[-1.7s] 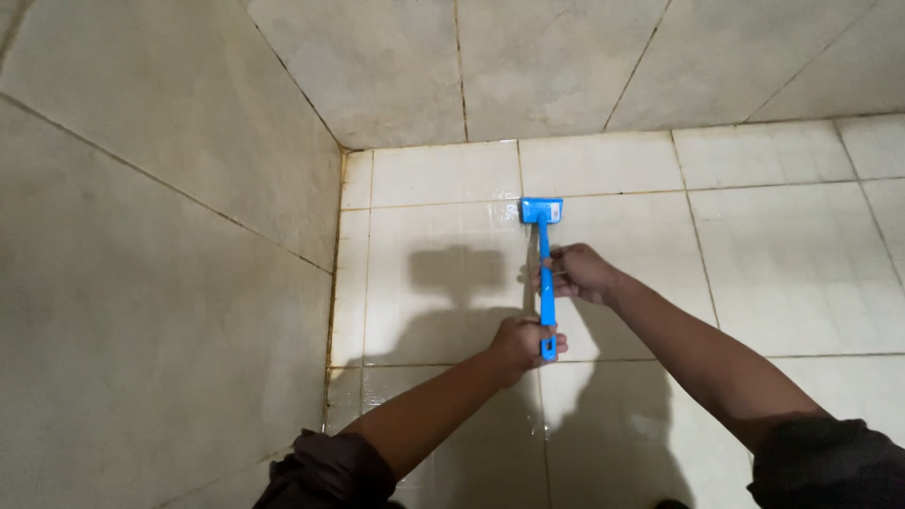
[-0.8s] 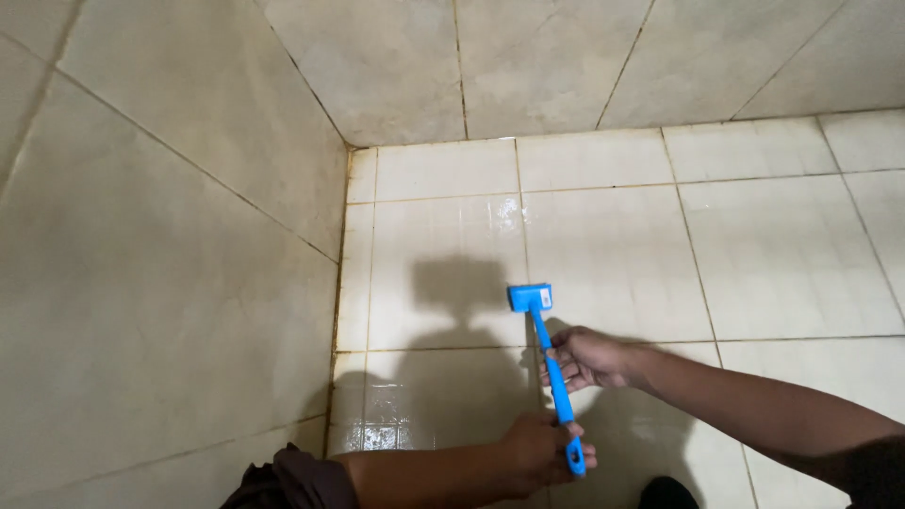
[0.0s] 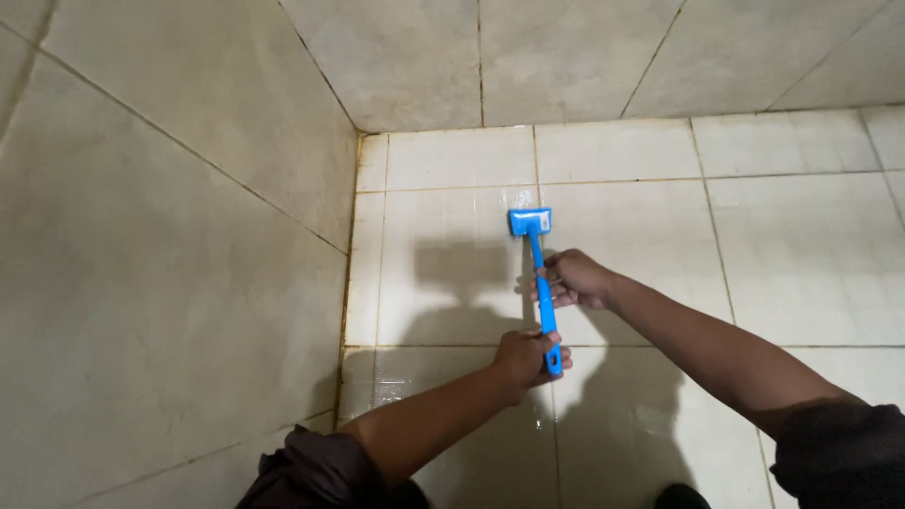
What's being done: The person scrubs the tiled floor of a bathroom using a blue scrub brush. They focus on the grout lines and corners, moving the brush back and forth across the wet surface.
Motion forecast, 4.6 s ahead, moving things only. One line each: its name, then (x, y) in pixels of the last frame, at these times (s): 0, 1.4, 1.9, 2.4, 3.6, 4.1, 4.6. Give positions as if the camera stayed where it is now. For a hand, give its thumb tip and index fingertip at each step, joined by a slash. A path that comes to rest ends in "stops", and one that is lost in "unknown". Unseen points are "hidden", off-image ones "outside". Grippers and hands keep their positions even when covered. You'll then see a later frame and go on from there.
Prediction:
blue long-handled scrub brush: (543, 286) (556, 399) (551, 313) (540, 333) (548, 312) (541, 349) (538, 345)
left hand: (557, 337)/(559, 340) (575, 461)/(578, 464) (559, 366)/(561, 369) (555, 393)/(559, 397) (559, 366)/(562, 367) (558, 410)/(564, 404) (556, 405)/(562, 405)
right hand: (542, 271)/(532, 274) (553, 379)/(545, 378) (549, 296)/(541, 296) (538, 313)/(530, 313) (545, 292)/(540, 291) (534, 323)/(527, 330) (532, 325)/(525, 333)

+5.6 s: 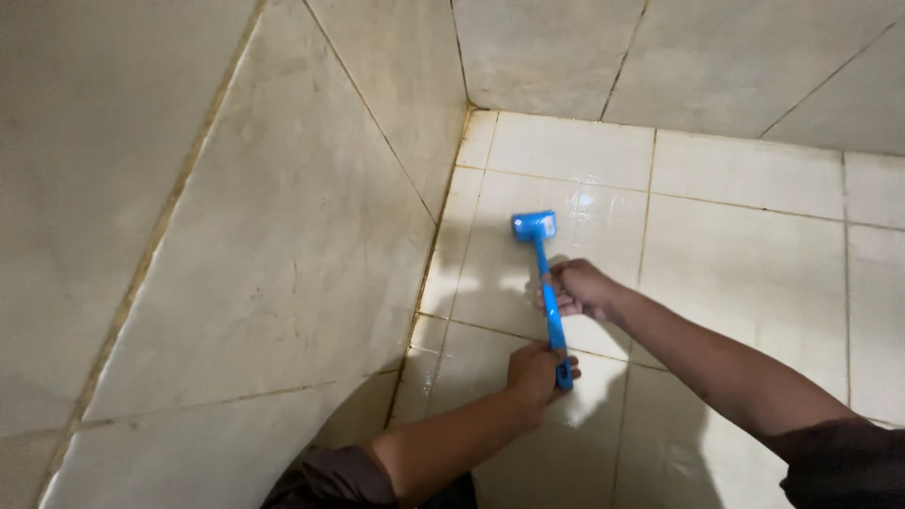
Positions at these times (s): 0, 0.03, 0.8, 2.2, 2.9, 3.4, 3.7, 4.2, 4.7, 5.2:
blue long-handled scrub brush: (549, 296) (547, 297) (490, 311) (431, 291) (468, 234) (475, 252) (506, 298) (551, 358) (566, 286) (583, 270)
left hand: (559, 352)/(565, 348) (558, 354)/(563, 350) (490, 352)/(498, 356) (438, 337)/(446, 334) (473, 273)/(479, 270) (486, 298)/(493, 294) (515, 347)/(523, 343) (553, 405)/(557, 400) (569, 337)/(574, 336) (578, 323)/(585, 321)
right hand: (547, 273)/(541, 276) (543, 275)/(537, 278) (490, 287)/(485, 292) (431, 269)/(431, 271) (468, 217)/(462, 222) (469, 233)/(468, 241) (501, 273)/(497, 281) (549, 347)/(543, 343) (564, 280)/(556, 283) (588, 258)/(576, 259)

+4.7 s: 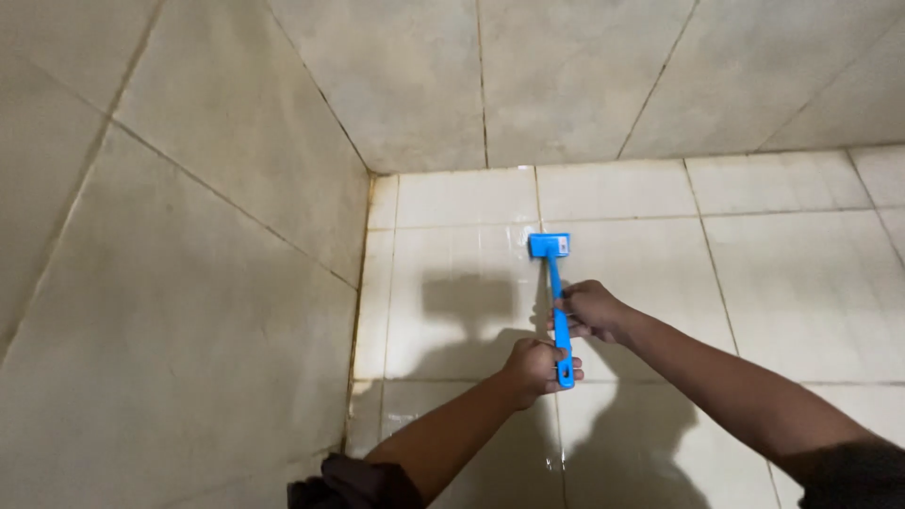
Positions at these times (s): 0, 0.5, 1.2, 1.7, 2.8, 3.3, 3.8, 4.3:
blue long-handled scrub brush: (559, 307) (573, 291) (549, 344) (538, 273) (551, 337) (557, 259) (568, 287) (582, 364)
left hand: (563, 354)/(568, 354) (571, 340)/(577, 339) (554, 399)/(557, 396) (538, 312)/(537, 316) (552, 386)/(551, 386) (552, 299)/(553, 302) (566, 331)/(567, 335) (586, 410)/(587, 414)
right hand: (556, 301)/(549, 305) (578, 280)/(567, 281) (550, 327)/(537, 326) (537, 258)/(532, 263) (553, 320)/(549, 321) (560, 244)/(560, 249) (569, 268)/(563, 271) (579, 338)/(583, 345)

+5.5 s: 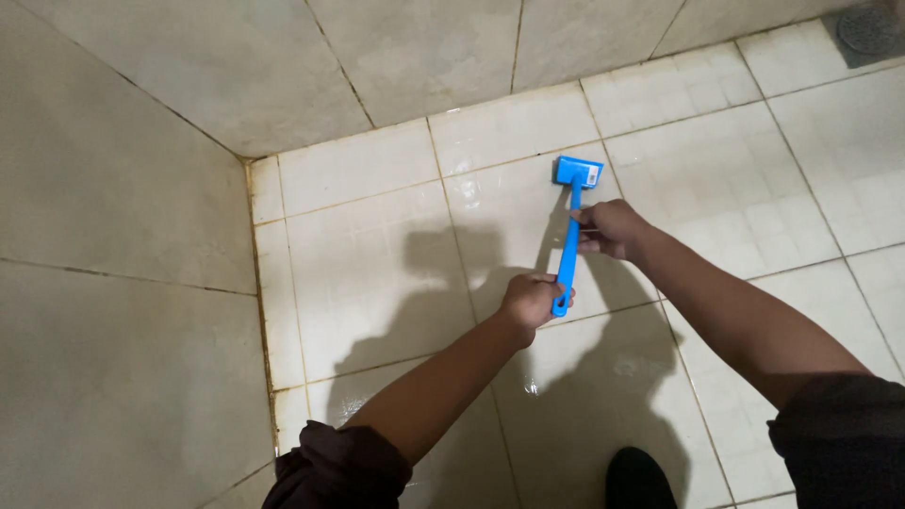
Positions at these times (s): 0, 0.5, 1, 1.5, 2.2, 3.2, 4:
blue long-handled scrub brush: (573, 233) (571, 276) (568, 319) (581, 231) (584, 302) (594, 369) (588, 398)
left hand: (561, 289)/(569, 287) (563, 338)/(570, 335) (568, 385)/(565, 382) (570, 287)/(575, 282) (576, 371)/(578, 357) (583, 439)/(587, 431) (567, 470)/(571, 461)
right hand: (574, 212)/(572, 218) (572, 253)/(570, 259) (566, 293)/(564, 301) (584, 210)/(580, 217) (584, 276)/(584, 285) (591, 338)/(596, 350) (587, 364)/(587, 375)

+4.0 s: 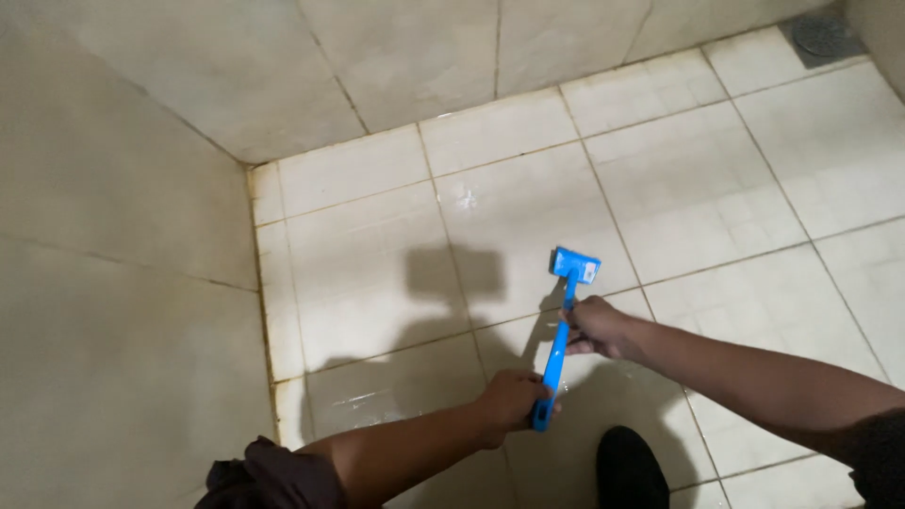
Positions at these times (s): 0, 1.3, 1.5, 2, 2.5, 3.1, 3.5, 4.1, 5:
blue long-handled scrub brush: (561, 335) (576, 370) (620, 342) (633, 333) (556, 374) (544, 366) (572, 365) (622, 406) (593, 393)
left hand: (548, 393)/(552, 387) (580, 434)/(583, 438) (616, 399)/(618, 395) (632, 389)/(638, 391) (584, 437)/(587, 438) (571, 430)/(576, 431) (601, 427)/(598, 428) (622, 462)/(627, 463) (598, 457)/(600, 457)
right hand: (559, 309)/(560, 318) (570, 345)/(568, 356) (616, 319)/(613, 328) (630, 306)/(625, 310) (538, 348)/(537, 351) (528, 343)/(523, 342) (556, 341)/(553, 347) (616, 373)/(619, 387) (588, 359)/(589, 372)

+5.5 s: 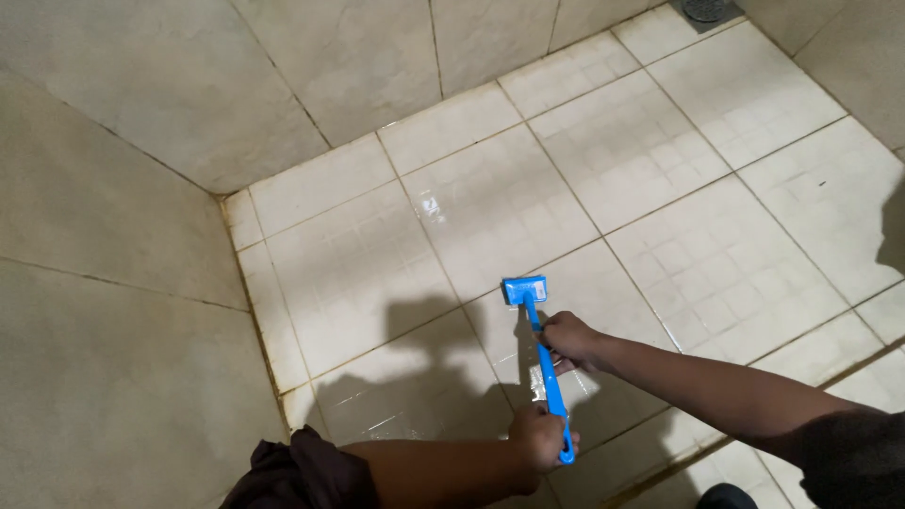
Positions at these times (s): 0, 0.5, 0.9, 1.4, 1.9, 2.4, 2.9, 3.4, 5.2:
blue long-handled scrub brush: (546, 363) (544, 409) (549, 366) (604, 368) (627, 385) (572, 379) (593, 380) (615, 388) (583, 430)
left hand: (560, 421)/(565, 422) (556, 437)/(560, 438) (558, 428)/(562, 428) (597, 422)/(601, 426) (616, 439)/(619, 439) (578, 437)/(582, 439) (589, 433)/(594, 433) (606, 445)/(609, 446) unknown
right hand: (533, 333)/(538, 347) (533, 390)/(541, 401) (538, 336)/(543, 350) (598, 338)/(594, 351) (629, 356)/(625, 365) (564, 341)/(570, 355) (590, 346)/(584, 354) (614, 355)/(608, 366) (579, 402)/(575, 389)

